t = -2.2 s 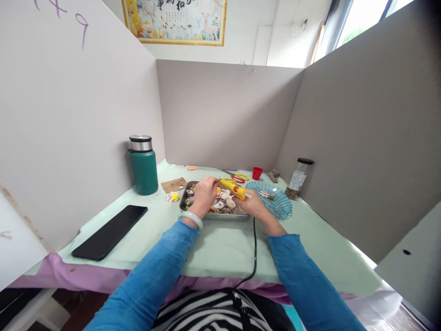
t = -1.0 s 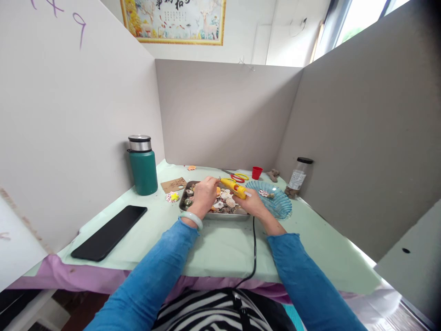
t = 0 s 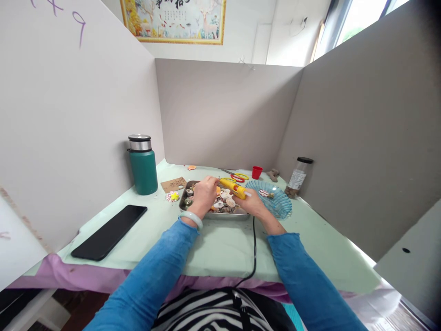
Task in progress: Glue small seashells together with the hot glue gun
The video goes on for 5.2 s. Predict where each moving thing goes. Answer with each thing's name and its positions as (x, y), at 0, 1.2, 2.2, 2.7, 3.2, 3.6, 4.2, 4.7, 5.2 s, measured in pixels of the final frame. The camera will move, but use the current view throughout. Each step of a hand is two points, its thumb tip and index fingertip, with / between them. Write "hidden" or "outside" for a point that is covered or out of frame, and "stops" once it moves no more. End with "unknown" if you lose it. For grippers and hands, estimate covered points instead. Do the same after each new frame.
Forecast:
yellow hot glue gun: (234, 188) (239, 185) (239, 187) (238, 187) (248, 178) (250, 178) stops
small white seashell piece: (217, 180) (217, 179) (217, 180) (217, 180) (231, 186) (233, 189) (238, 184) stops
left hand: (216, 183)/(219, 183) (217, 180)/(216, 179) (215, 179)/(216, 177) (215, 179)/(215, 176) (228, 188)/(229, 185) (231, 191)/(233, 188) (221, 186)/(218, 186) (225, 200)/(229, 196) (229, 188)/(229, 186)
right hand: (235, 197)/(231, 194) (236, 194)/(232, 190) (235, 194)/(231, 190) (234, 195)/(231, 191) (236, 188)/(236, 183) (237, 188)/(238, 182) (240, 184)/(241, 180) stops

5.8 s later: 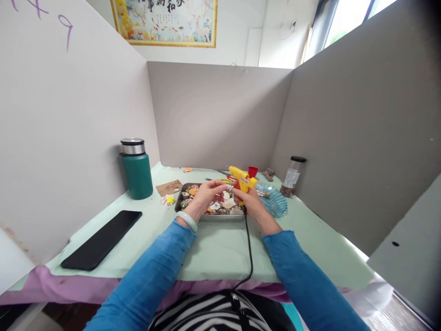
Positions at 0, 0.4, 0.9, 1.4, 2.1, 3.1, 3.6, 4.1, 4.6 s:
left hand: (228, 187)/(226, 187) (229, 187)/(228, 187) (230, 188)/(230, 187) (231, 189)/(229, 189) (233, 189)/(228, 190) (210, 197)/(210, 195) (208, 201)/(210, 201) (206, 202)/(207, 202) (222, 192)/(221, 190)

